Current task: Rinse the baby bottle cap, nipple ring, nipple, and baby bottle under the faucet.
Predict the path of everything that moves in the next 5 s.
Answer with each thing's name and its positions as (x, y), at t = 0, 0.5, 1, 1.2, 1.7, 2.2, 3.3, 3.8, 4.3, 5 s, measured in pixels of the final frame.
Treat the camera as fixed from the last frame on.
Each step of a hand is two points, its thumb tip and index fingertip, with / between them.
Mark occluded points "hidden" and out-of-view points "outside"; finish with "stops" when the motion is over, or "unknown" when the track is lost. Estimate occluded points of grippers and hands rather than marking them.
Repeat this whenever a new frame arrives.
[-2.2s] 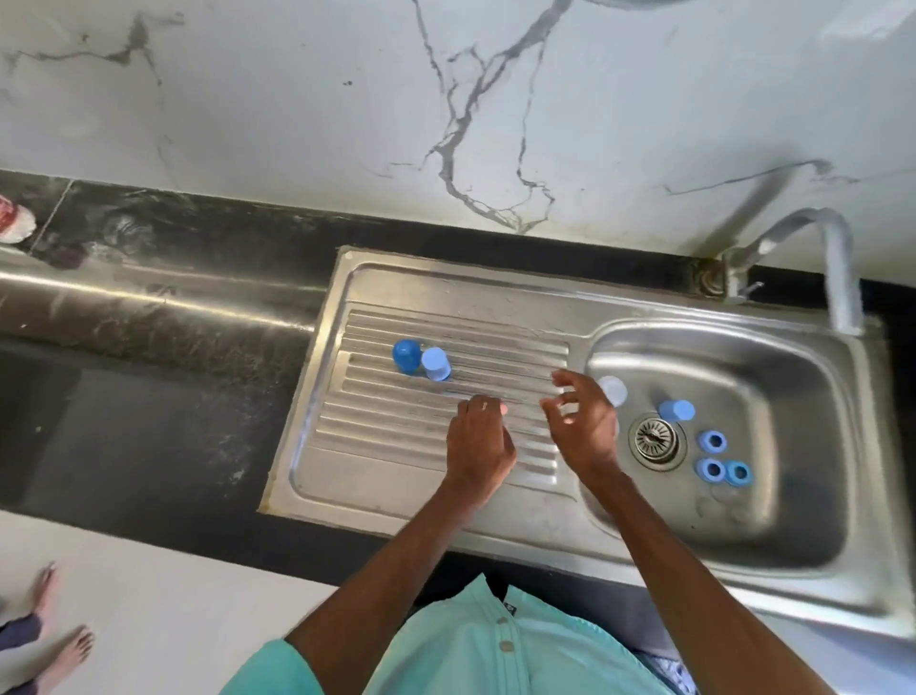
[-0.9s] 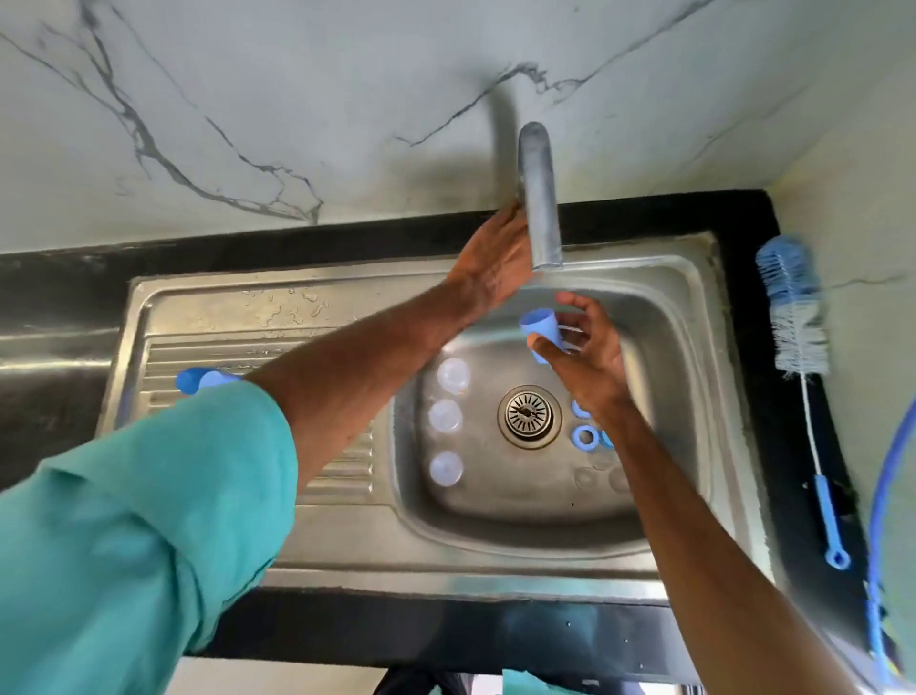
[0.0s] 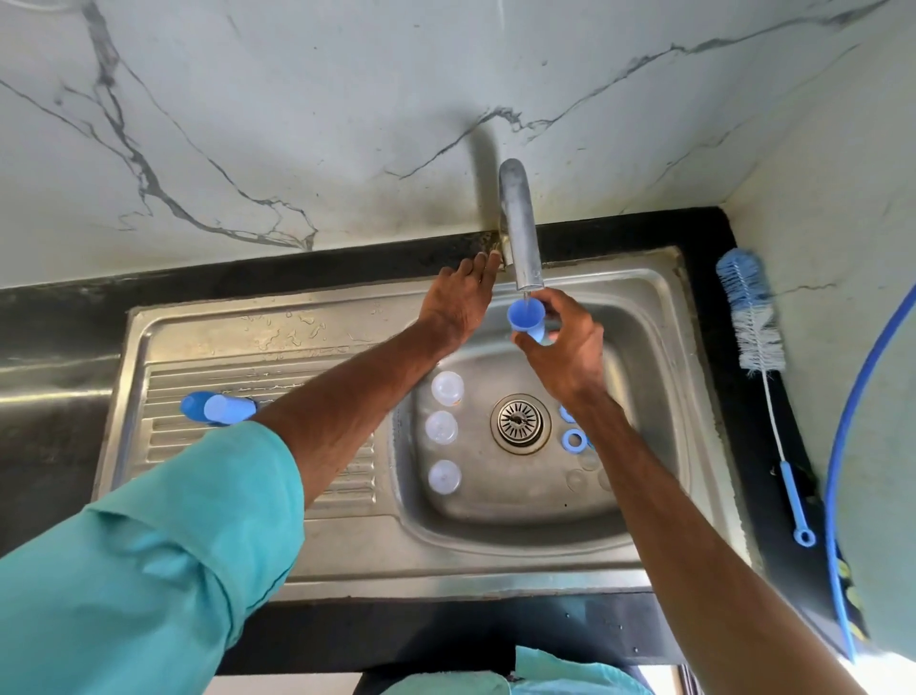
light blue bottle cap: (527, 318) (508, 328) (531, 320) (538, 323) (518, 319) (512, 326) (520, 324) (529, 319) (515, 357) (467, 407)
left hand: (465, 301)/(488, 252) (466, 309)/(488, 251) (549, 317)/(538, 323) (573, 318)/(558, 343) (530, 307)/(528, 317) (494, 341)/(499, 325) (479, 285)/(474, 269) (479, 263)/(493, 273) (503, 328)/(508, 335) (479, 418)/(460, 387)
right hand: (516, 335)/(530, 300) (508, 324)/(519, 304) (538, 313)/(508, 343) (544, 329)/(519, 345) (533, 313)/(509, 338) (511, 316)/(520, 320) (512, 339)/(526, 307) (513, 334)/(527, 303) (522, 340)/(507, 364) (462, 383)/(461, 391)

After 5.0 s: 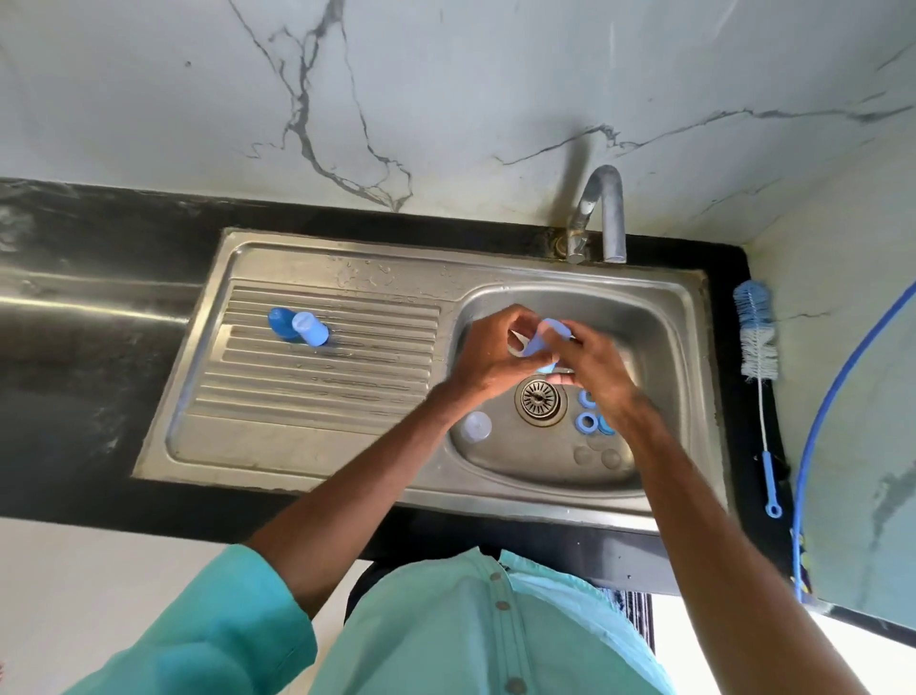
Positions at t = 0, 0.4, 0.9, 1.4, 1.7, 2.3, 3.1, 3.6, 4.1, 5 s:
light blue bottle cap: (545, 344) (529, 372) (358, 346) (331, 337) stops
light blue nipple ring: (587, 398) (587, 398) (587, 398) (587, 398) (587, 398) (589, 398) (570, 374) (572, 334) (566, 312) (577, 297)
left hand: (553, 355)/(537, 331) (417, 394)/(422, 381) (326, 391)/(324, 376) (325, 394)/(322, 377) (355, 396)/(355, 380) (533, 396)/(543, 388) (551, 378)/(558, 372) (575, 282)/(590, 253) (540, 283)/(552, 254) (599, 297)/(594, 303)
right hand: (547, 324)/(539, 333) (513, 356)/(538, 369) (341, 363)/(357, 346) (328, 358)/(337, 325) (388, 379)/(397, 343) (592, 417)/(591, 402) (576, 373)/(587, 358) (582, 324)/(587, 322) (574, 297)/(573, 304) (594, 287)/(581, 292)

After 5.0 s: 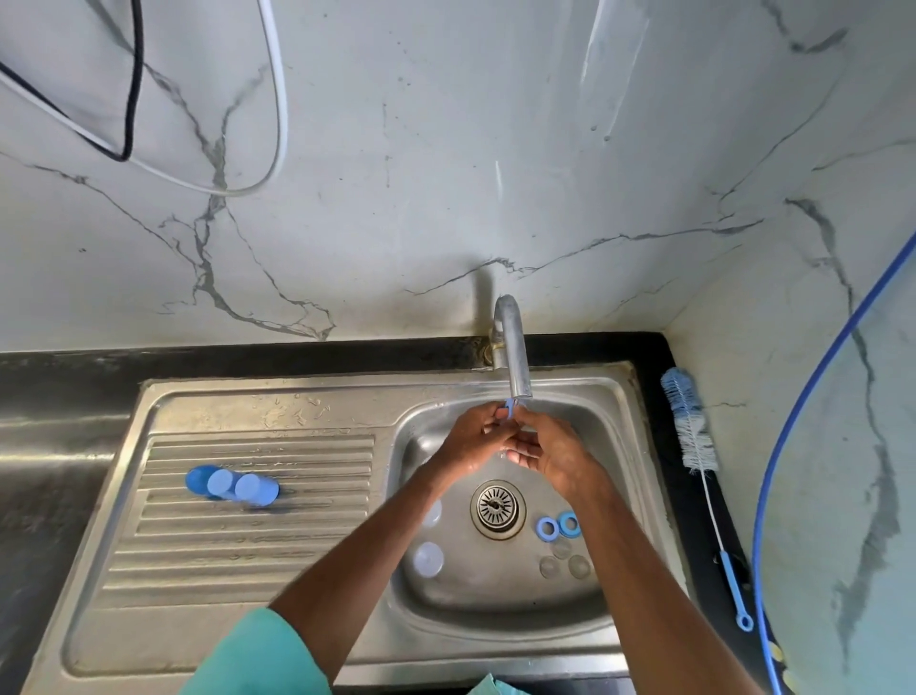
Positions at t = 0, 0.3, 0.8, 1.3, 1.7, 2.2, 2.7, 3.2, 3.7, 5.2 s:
light blue nipple ring: (510, 410) (512, 409) (516, 399) (501, 409) (512, 414) (510, 411) (505, 416) (514, 403) (521, 418) (509, 471)
left hand: (523, 420)/(521, 424) (521, 416)/(525, 401) (520, 412)/(523, 396) (512, 425)/(497, 392) (516, 431)/(502, 411) (510, 426)/(502, 417) (518, 426)/(516, 397) (505, 378)/(503, 424) (480, 381)/(477, 371) (488, 455)/(496, 474)
right hand: (516, 411)/(503, 419) (517, 404)/(504, 421) (524, 399)/(506, 416) (504, 411)/(505, 409) (508, 430)/(515, 407) (508, 427)/(511, 411) (515, 401)/(507, 420) (510, 415)/(508, 415) (506, 427)/(518, 416) (518, 454)/(492, 471)

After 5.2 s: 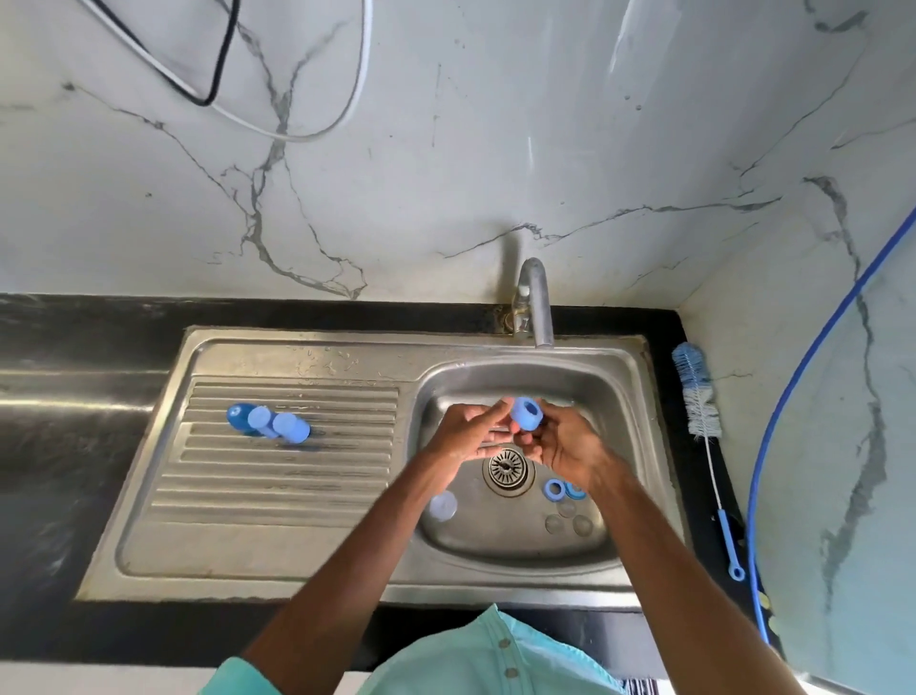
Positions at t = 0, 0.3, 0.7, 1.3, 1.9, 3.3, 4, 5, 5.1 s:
light blue nipple ring: (527, 414) (453, 425) (362, 426) (321, 436) stops
light blue nipple ring: (554, 490) (554, 490) (554, 490) (554, 490) (554, 490) (529, 383) (516, 370) (536, 357) (540, 355)
left hand: (509, 398)/(514, 418) (445, 414)/(448, 429) (343, 430)/(350, 446) (330, 476)/(331, 469) (481, 462)/(490, 462) (508, 343)/(523, 332) (537, 372)/(540, 355) (550, 369)/(540, 370) (550, 364)/(550, 352)
right hand: (535, 403)/(510, 417) (461, 416)/(447, 428) (353, 449)/(364, 429) (334, 452)/(337, 417) (540, 476)/(533, 459) (518, 388)/(530, 380) (526, 365)/(522, 378) (542, 355)/(531, 362) (545, 351)/(529, 359)

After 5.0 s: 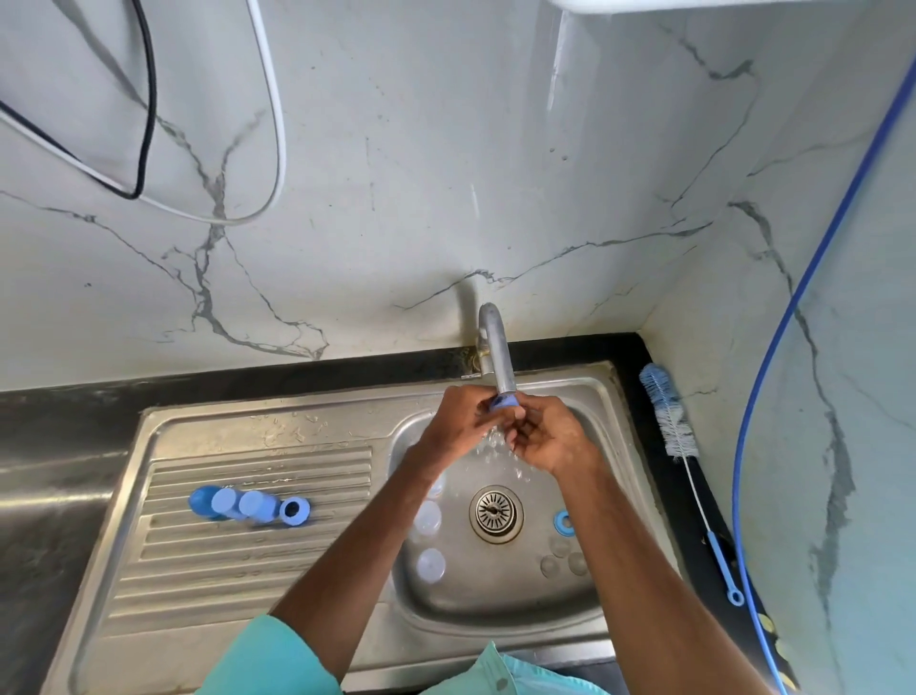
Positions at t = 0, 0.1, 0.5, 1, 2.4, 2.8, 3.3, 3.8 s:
light blue nipple ring: (504, 403) (507, 400) (495, 408) (509, 413) (497, 404) (503, 409) (502, 408) (511, 431)
left hand: (519, 414)/(509, 416) (517, 409)/(516, 396) (508, 413)/(508, 395) (501, 435)/(490, 408) (477, 424)/(481, 421) (470, 394)/(456, 372) (455, 392)/(465, 375) (495, 415)/(500, 406)
right hand: (509, 400)/(499, 408) (511, 395)/(497, 404) (502, 407)/(498, 406) (496, 422)/(512, 405) (488, 416)/(503, 399) (492, 419)/(503, 403) (490, 417)/(502, 402) (515, 415)/(498, 434)

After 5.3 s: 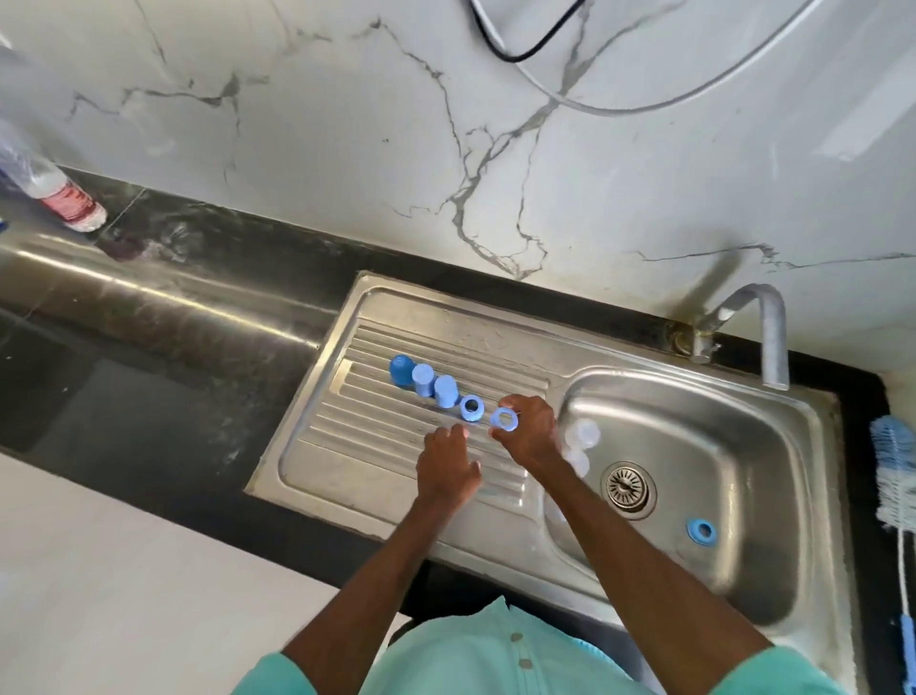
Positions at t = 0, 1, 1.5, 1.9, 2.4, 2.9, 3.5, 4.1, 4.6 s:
turquoise nipple ring: (701, 532) (701, 532) (695, 524) (696, 522) (709, 428) (704, 403) (719, 394) (732, 398) (729, 401)
left hand: (480, 455)/(465, 431) (587, 482)/(598, 467) (649, 488)/(663, 480) (651, 480)/(662, 469) (682, 373)/(703, 361) (639, 388)/(688, 350) (745, 406)/(734, 404) (736, 397)/(741, 385) (730, 386)/(725, 395)
right hand: (493, 437)/(500, 424) (639, 483)/(645, 466) (689, 531)/(698, 520) (698, 528)/(701, 519) (713, 427)/(716, 423) (712, 396)/(711, 406) (732, 399)/(723, 401) (742, 394)/(730, 395) (727, 411)/(731, 402)

